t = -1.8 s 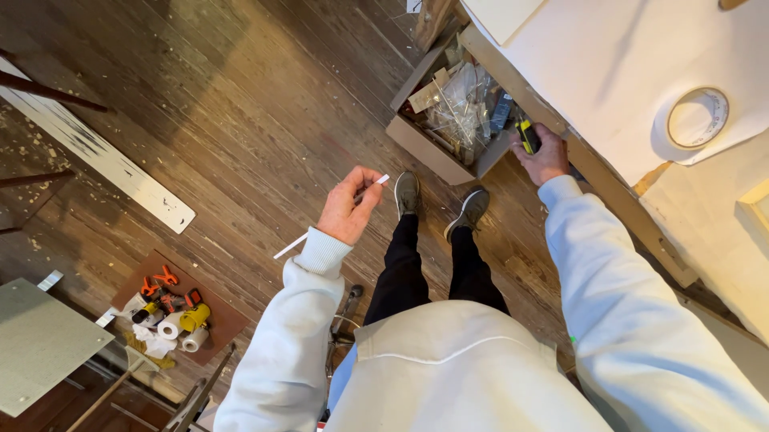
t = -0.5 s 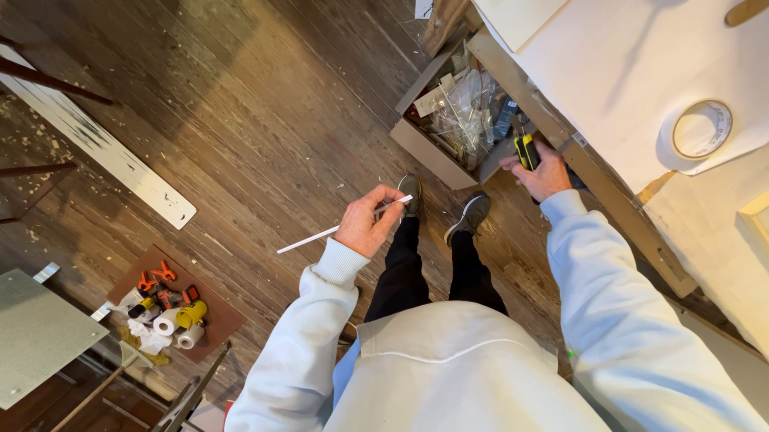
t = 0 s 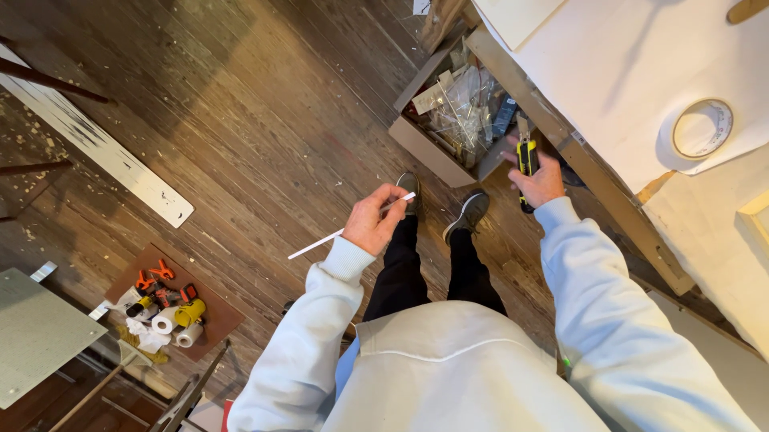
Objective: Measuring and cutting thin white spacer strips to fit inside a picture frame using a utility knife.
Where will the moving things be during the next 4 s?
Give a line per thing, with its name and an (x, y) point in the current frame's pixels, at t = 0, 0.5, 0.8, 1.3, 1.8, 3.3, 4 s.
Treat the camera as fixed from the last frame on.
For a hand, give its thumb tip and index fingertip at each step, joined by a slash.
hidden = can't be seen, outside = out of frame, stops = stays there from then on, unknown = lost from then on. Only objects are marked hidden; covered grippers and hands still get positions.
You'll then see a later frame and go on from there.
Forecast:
yellow and black utility knife: (527, 163) (528, 186) (537, 205) (577, 337) (553, 336) (515, 179) (537, 186)
thin white spacer strip: (351, 227) (418, 180) (430, 166) (412, 155) (415, 164) (451, 175) (415, 170)
left hand: (404, 205)/(409, 202) (486, 186)/(482, 159) (493, 178)/(495, 174) (469, 164)/(474, 160) (466, 170)/(469, 152) (453, 192)/(485, 173) (427, 186)/(438, 174)
right hand: (510, 171)/(510, 154) (511, 198)/(524, 144) (519, 215)/(531, 161) (552, 337)/(566, 311) (535, 342)/(543, 312) (488, 179)/(498, 176) (518, 194)/(522, 188)

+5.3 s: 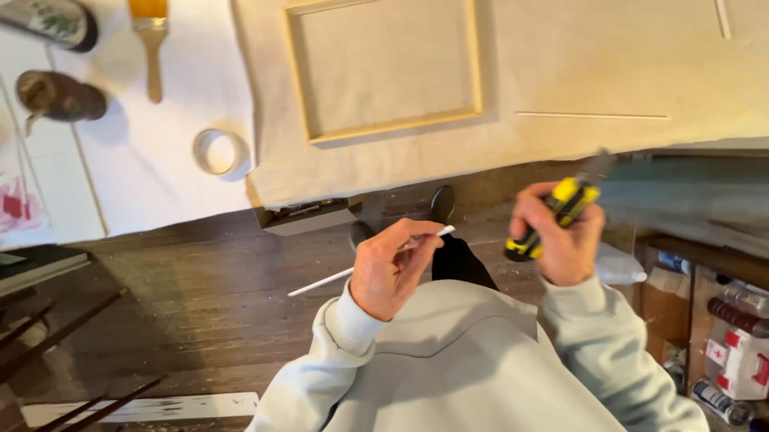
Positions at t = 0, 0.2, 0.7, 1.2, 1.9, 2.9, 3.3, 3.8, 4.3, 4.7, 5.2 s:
yellow and black utility knife: (562, 205) (599, 220) (581, 210) (506, 198) (497, 186) (519, 157) (505, 144) (570, 143) (543, 175) (542, 180) (492, 271)
thin white spacer strip: (370, 263) (433, 216) (430, 185) (407, 154) (415, 154) (423, 166) (409, 151) (409, 149) (424, 151) (430, 176) (372, 256)
left hand: (433, 243)/(441, 236) (509, 209)/(526, 205) (510, 181)/(523, 177) (472, 141)/(487, 139) (471, 146)/(489, 143) (457, 158)/(466, 141) (452, 153)/(457, 136) (450, 139)/(457, 142) (466, 149)/(481, 141) (477, 180)/(496, 149) (418, 279)/(416, 263)
right hand: (521, 202)/(520, 210) (553, 218)/(556, 212) (529, 210)/(534, 204) (492, 194)/(503, 185) (491, 185)/(492, 176) (498, 157)/(500, 144) (488, 145)/(490, 132) (541, 142)/(547, 133) (525, 173)/(531, 165) (493, 185)/(501, 179) (464, 273)/(462, 257)

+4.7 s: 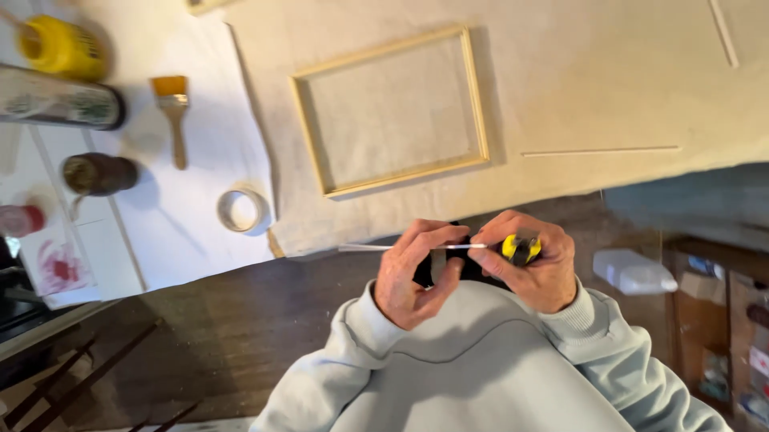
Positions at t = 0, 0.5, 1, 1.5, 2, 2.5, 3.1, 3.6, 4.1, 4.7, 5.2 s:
yellow and black utility knife: (520, 248) (454, 365) outside outside (409, 431) (399, 376) (406, 366) (410, 364) (440, 341) (460, 270) (456, 266)
thin white spacer strip: (412, 247) (349, 348) (317, 376) (286, 384) (270, 387) (235, 419) (219, 425) (224, 418) (290, 359) (357, 239) (365, 235)
left hand: (454, 255)/(468, 230) (385, 377)/(380, 370) outside outside outside outside outside outside (394, 405)/(400, 395) (426, 230)/(436, 224) (431, 232)/(438, 229)
right hand: (474, 250)/(481, 245) (433, 360)/(427, 353) (375, 412)/(391, 416) outside (369, 428)/(387, 418) outside/(398, 426) (393, 423)/(403, 411) (392, 411)/(405, 407) (431, 358)/(439, 362) (451, 273)/(463, 245) (447, 267)/(456, 237)

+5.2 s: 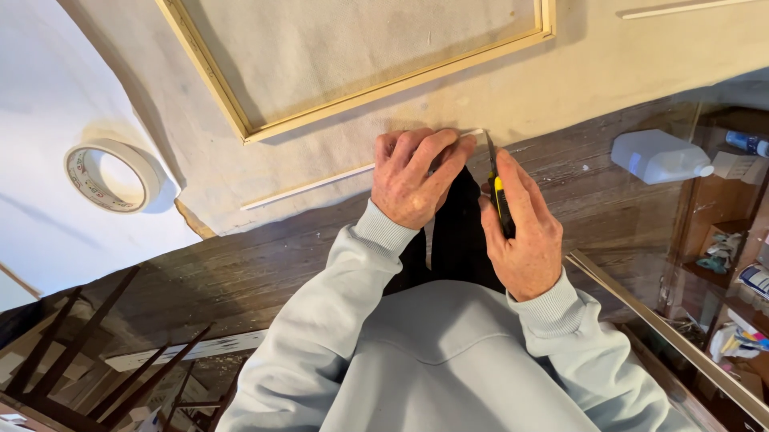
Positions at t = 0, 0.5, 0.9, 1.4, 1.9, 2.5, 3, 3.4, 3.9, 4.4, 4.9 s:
yellow and black utility knife: (500, 194) (491, 193) (488, 190) (488, 193) (485, 189) (480, 187) (487, 194) (483, 187) (488, 200) (489, 182) (485, 186)
left hand: (462, 151)/(470, 144) (453, 148)/(472, 143) (447, 147)/(475, 137) (454, 152)/(476, 134) (454, 153)/(476, 132) (451, 150)/(471, 133) stops
right hand: (485, 196)/(498, 153) (477, 188)/(485, 147) (478, 188)/(480, 146) (479, 189)/(481, 148) (480, 191)/(482, 150) (476, 191)/(477, 149) (479, 191)/(478, 150) (475, 191)/(477, 146) (477, 203)/(484, 158) (473, 180)/(481, 139) (472, 182)/(478, 139)

